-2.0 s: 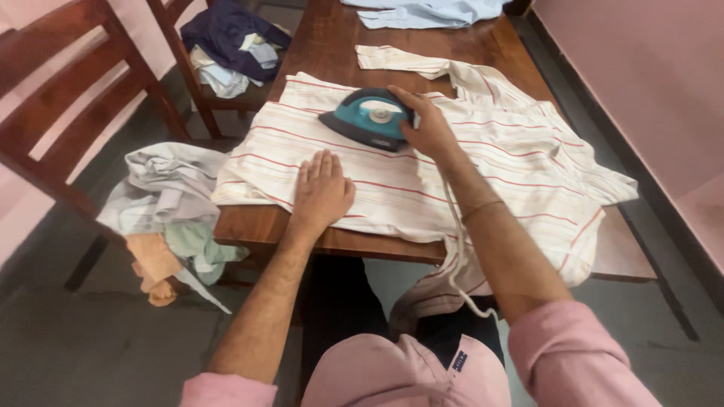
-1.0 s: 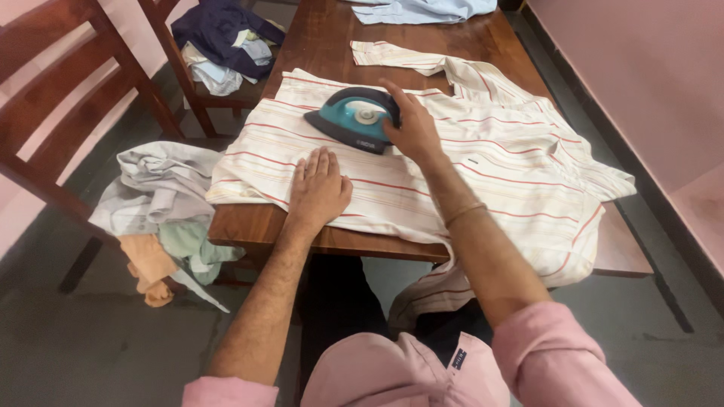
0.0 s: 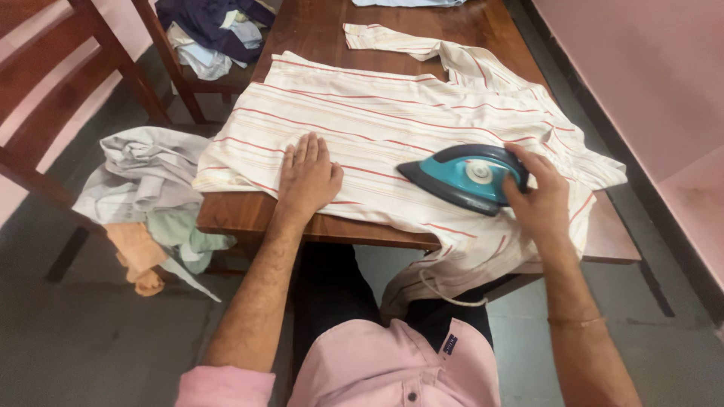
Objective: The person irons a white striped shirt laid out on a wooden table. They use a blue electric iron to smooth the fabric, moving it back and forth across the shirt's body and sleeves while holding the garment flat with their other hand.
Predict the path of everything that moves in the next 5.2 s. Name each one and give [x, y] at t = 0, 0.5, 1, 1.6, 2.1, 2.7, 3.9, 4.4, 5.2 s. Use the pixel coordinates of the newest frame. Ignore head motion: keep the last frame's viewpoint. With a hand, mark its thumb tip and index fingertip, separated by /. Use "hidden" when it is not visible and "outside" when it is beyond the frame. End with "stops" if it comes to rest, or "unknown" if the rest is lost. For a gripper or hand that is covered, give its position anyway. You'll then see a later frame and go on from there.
blue electric iron: [466, 179] [426, 188] [461, 182] [405, 177] [414, 177] [353, 137] [298, 123] [296, 115] [398, 147]
left hand: [335, 166]/[317, 139] [334, 163]/[318, 139] [336, 163]/[320, 139] [366, 145]/[351, 149] [444, 162]/[435, 170] [367, 96]/[362, 122] [314, 92]/[308, 100] [302, 77]/[305, 79] [422, 112]/[411, 120]
right hand: [507, 178]/[510, 144] [471, 186]/[465, 152] [502, 186]/[506, 150] [414, 197]/[441, 153] [469, 178]/[485, 155] stops

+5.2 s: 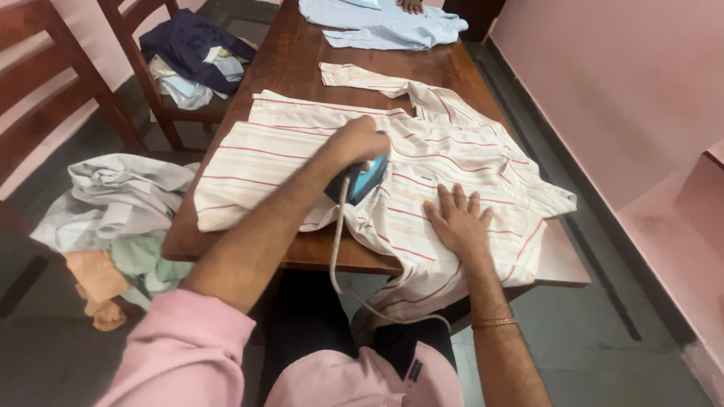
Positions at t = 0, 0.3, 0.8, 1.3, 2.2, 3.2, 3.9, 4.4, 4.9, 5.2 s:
blue electric iron: [362, 174] [398, 180] [360, 189] [359, 195] [327, 192] [284, 173] [338, 187] [328, 181] [298, 181] [284, 175]
left hand: [380, 142]/[371, 149] [418, 150]/[411, 160] [385, 162]/[374, 167] [262, 174]/[233, 154] [340, 175]/[338, 163] [298, 142]/[291, 131] [358, 162]/[356, 146] [341, 148]/[330, 134] [321, 151]/[308, 133] [297, 145]/[288, 130]

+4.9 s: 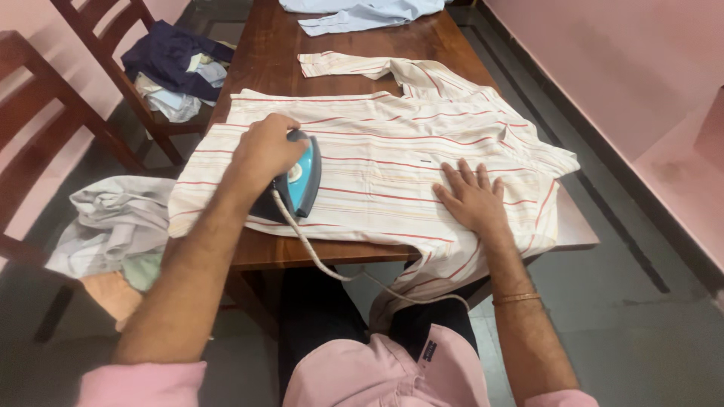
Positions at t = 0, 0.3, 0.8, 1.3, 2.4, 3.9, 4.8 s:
blue electric iron: [291, 176] [277, 172] [267, 160] [242, 180] [344, 164] [289, 175] [335, 174]
left hand: [307, 143]/[292, 126] [283, 140]/[272, 126] [272, 121]/[264, 114] [243, 141]/[234, 133] [360, 149]/[364, 127] [293, 159]/[306, 144] [339, 158]/[358, 150]
right hand: [434, 189]/[445, 164] [437, 190]/[447, 164] [436, 190]/[448, 164] [436, 192]/[448, 166] [444, 184]/[446, 163] [450, 183]/[456, 165] [458, 177]/[456, 168]

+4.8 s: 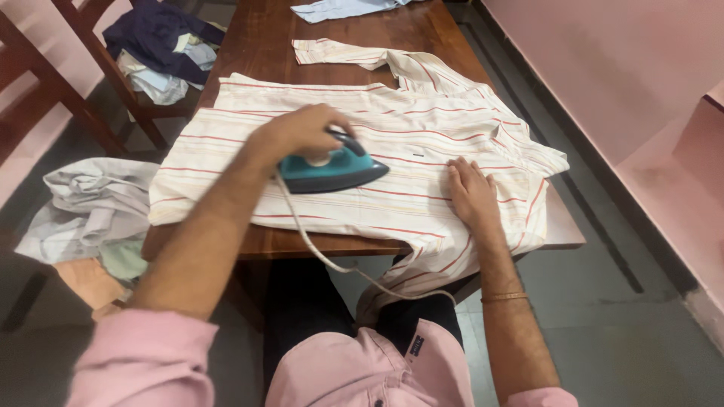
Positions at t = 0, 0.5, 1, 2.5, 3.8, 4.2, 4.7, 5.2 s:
blue electric iron: [328, 165] [346, 167] [403, 162] [274, 174] [285, 166] [292, 164] [317, 172] [376, 183]
left hand: [333, 148]/[353, 141] [350, 150]/[371, 140] [415, 146]/[428, 136] [276, 150]/[288, 137] [291, 143]/[307, 131] [299, 141]/[309, 126] [321, 148]/[337, 135] [381, 160]/[400, 150]
right hand: [452, 172]/[450, 163] [442, 181]/[450, 161] [460, 177]/[455, 159] [453, 182]/[450, 162] [453, 183]/[450, 161] [427, 184]/[434, 158] [429, 172]/[436, 148] [436, 170]/[438, 148]

